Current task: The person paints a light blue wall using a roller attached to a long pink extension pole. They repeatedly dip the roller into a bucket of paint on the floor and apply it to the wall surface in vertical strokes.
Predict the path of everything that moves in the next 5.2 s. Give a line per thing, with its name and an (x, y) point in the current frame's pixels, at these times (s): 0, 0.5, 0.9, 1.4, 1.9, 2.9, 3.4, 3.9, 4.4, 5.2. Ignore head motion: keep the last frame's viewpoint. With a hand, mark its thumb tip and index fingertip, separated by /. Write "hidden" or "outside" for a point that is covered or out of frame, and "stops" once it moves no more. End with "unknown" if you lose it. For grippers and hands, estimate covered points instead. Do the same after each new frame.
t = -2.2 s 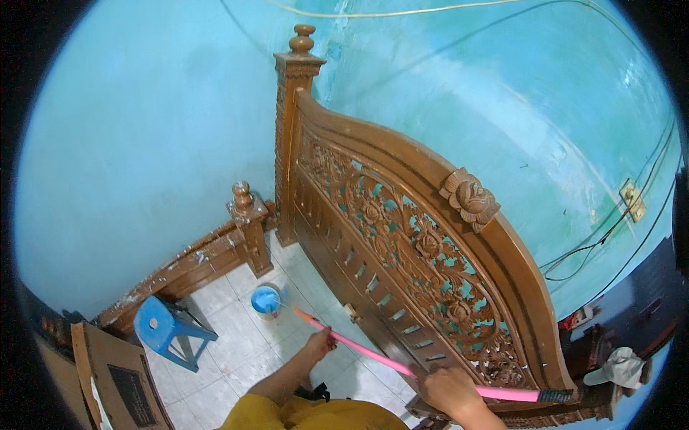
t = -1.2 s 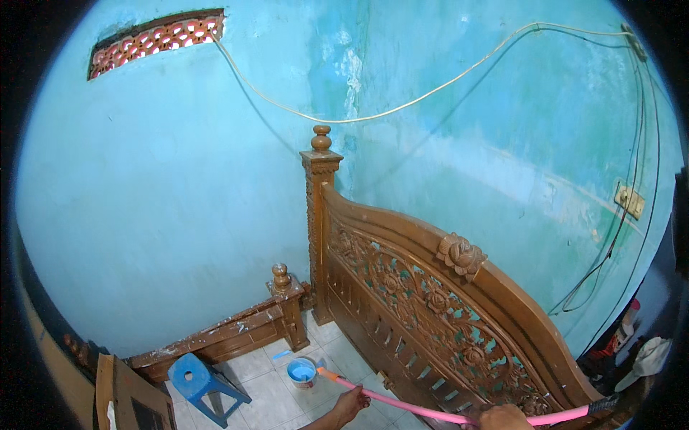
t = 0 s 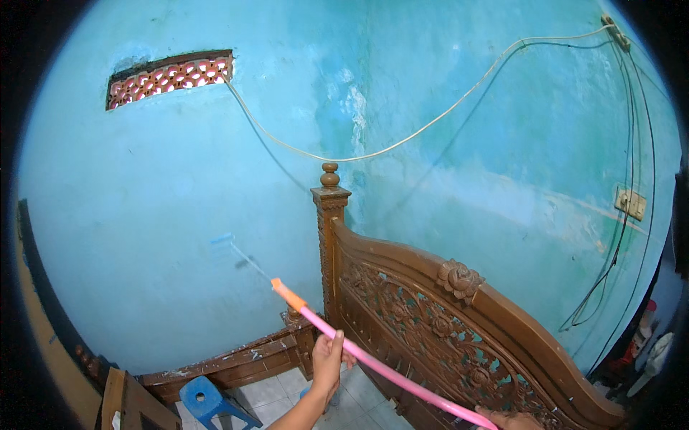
paint roller on pink extension pole: (332, 333) (365, 268) (373, 232) (405, 198) (437, 195) (414, 202) (414, 179) (413, 200) (416, 174) (422, 197)
left hand: (339, 333)/(340, 340) (388, 277)/(387, 282) (387, 234)/(392, 242) (416, 196)/(419, 204) (442, 194)/(442, 203) (418, 203)/(416, 207) (422, 189)/(421, 192) (431, 222)/(426, 229) (436, 211)/(432, 212) (435, 247)/(431, 248)
right hand: outside/(483, 410) (535, 396)/(533, 376) (536, 348)/(535, 323) (530, 291)/(527, 274) (533, 278)/(528, 264) (466, 284)/(465, 270) (456, 257)/(456, 245) (454, 279)/(454, 263) (450, 245)/(450, 233) (463, 271)/(463, 257)

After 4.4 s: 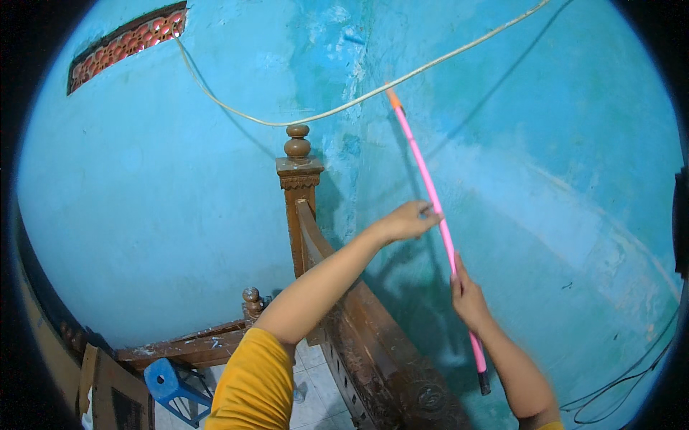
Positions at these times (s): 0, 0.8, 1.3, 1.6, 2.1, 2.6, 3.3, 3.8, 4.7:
paint roller on pink extension pole: (415, 148) (425, 185) (418, 198) (414, 228) (426, 197) (421, 219) (422, 219) (420, 203) (418, 242)
left hand: (440, 217)/(435, 215) (421, 286)/(420, 279) (420, 285)/(415, 282) (419, 283)/(416, 280) stops
right hand: (454, 277)/(459, 254) (465, 313)/(471, 290) (454, 324)/(460, 301) (453, 354)/(457, 333) (466, 330)/(472, 308) (468, 348)/(472, 327) (467, 340)/(471, 318) (472, 331)/(475, 309) (463, 361)/(466, 340)

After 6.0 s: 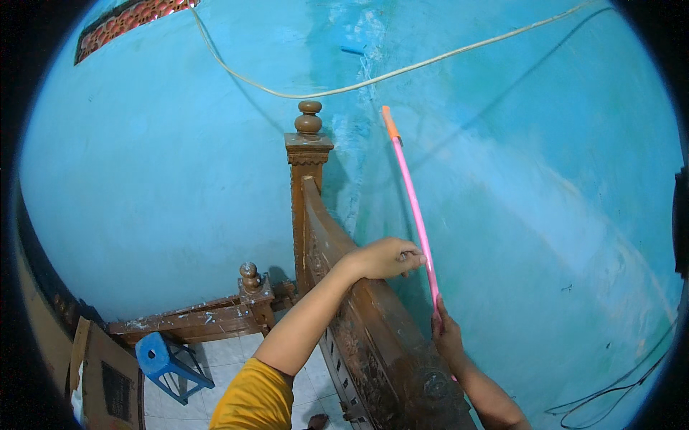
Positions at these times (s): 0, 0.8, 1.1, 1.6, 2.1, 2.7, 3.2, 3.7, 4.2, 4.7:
paint roller on pink extension pole: (407, 178) (407, 160) (395, 221) (403, 155) (400, 178) (400, 142) (397, 207) (398, 160) (402, 270) (386, 194)
right hand: (434, 316)/(438, 297) (433, 296)/(440, 274) (429, 356)/(432, 336) (434, 299)/(440, 276) (427, 319)/(434, 296) (433, 293)/(439, 268) (433, 346)/(438, 324) (432, 305)/(439, 280) (439, 383)/(443, 364) (427, 341)/(430, 319)

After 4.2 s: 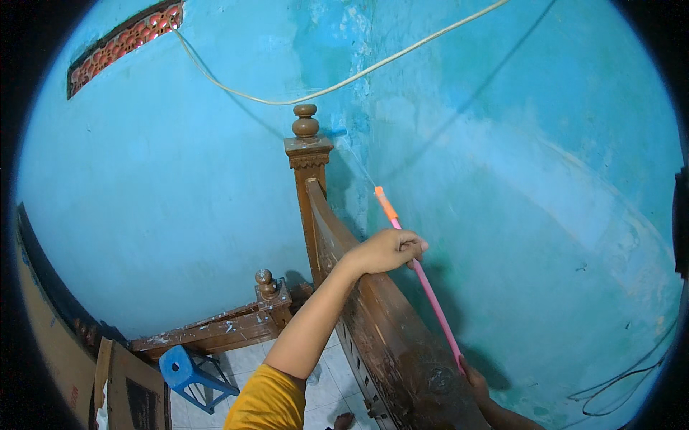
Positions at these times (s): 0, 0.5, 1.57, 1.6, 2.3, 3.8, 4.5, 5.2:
paint roller on pink extension pole: (415, 263) (389, 189) (385, 228) (385, 227) (401, 270) (411, 227) (417, 280) (405, 284)
right hand: (459, 375)/(461, 355) (443, 334)/(444, 311) (432, 365)/(437, 345) (433, 365)/(437, 345) (443, 375)/(445, 356) (459, 365)/(461, 344) (465, 382)/(468, 364) (455, 386)/(456, 375)

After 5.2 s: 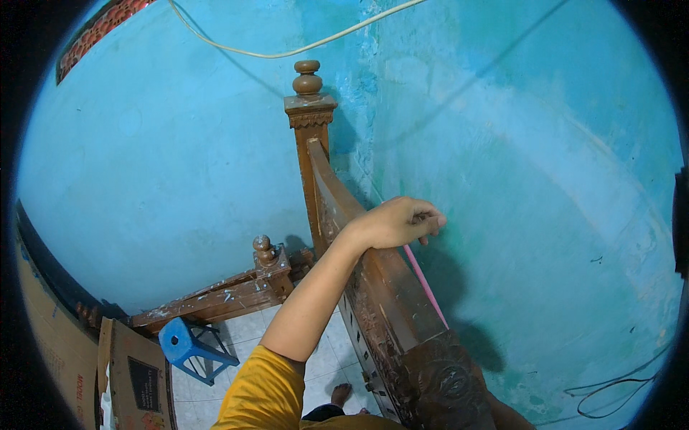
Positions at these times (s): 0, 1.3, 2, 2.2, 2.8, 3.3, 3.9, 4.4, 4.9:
paint roller on pink extension pole: (410, 255) (416, 193) (407, 265) (407, 263) (408, 281) (423, 254) (429, 210) (415, 267) (416, 269)
left hand: (442, 223)/(437, 226) (439, 225)/(440, 225) (441, 226)/(442, 222) (373, 164)/(392, 185) (335, 154)/(371, 178) (338, 152)/(370, 176) stops
right hand: (456, 367)/(458, 355) (476, 356)/(481, 332) (447, 376)/(450, 363) (448, 379)/(452, 364) (440, 363)/(442, 346) (466, 365)/(469, 346) (471, 357)/(478, 334) (453, 369)/(456, 351) (458, 355)/(459, 340)

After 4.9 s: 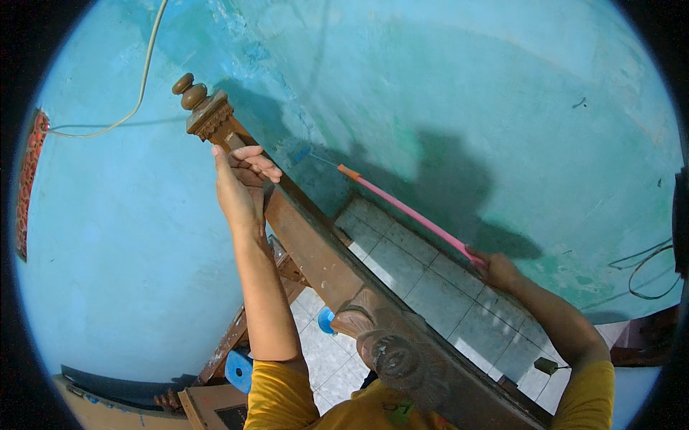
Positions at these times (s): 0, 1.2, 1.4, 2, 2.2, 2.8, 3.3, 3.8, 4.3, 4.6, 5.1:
paint roller on pink extension pole: (385, 196) (385, 190) (387, 205) (381, 183) (378, 167) (360, 118) (382, 169) (388, 202) (375, 173) (374, 119) (352, 49)
left hand: (212, 150)/(255, 150) (214, 148)/(256, 150) (213, 148)/(256, 150) (214, 147)/(255, 148) (213, 147)/(254, 148) (216, 147)/(257, 150) (217, 147)/(258, 150) (216, 147)/(257, 148) (211, 152)/(260, 148) (233, 139)/(275, 143) (307, 71)/(327, 82)
right hand: (474, 265)/(468, 248) (481, 273)/(475, 255) (468, 270)/(462, 254) (473, 252)/(465, 232) (489, 251)/(480, 230) (498, 250)/(490, 223) (483, 265)/(479, 243) (464, 265)/(458, 248) (493, 254)/(485, 231) (537, 251)/(531, 222) (599, 253)/(596, 211)

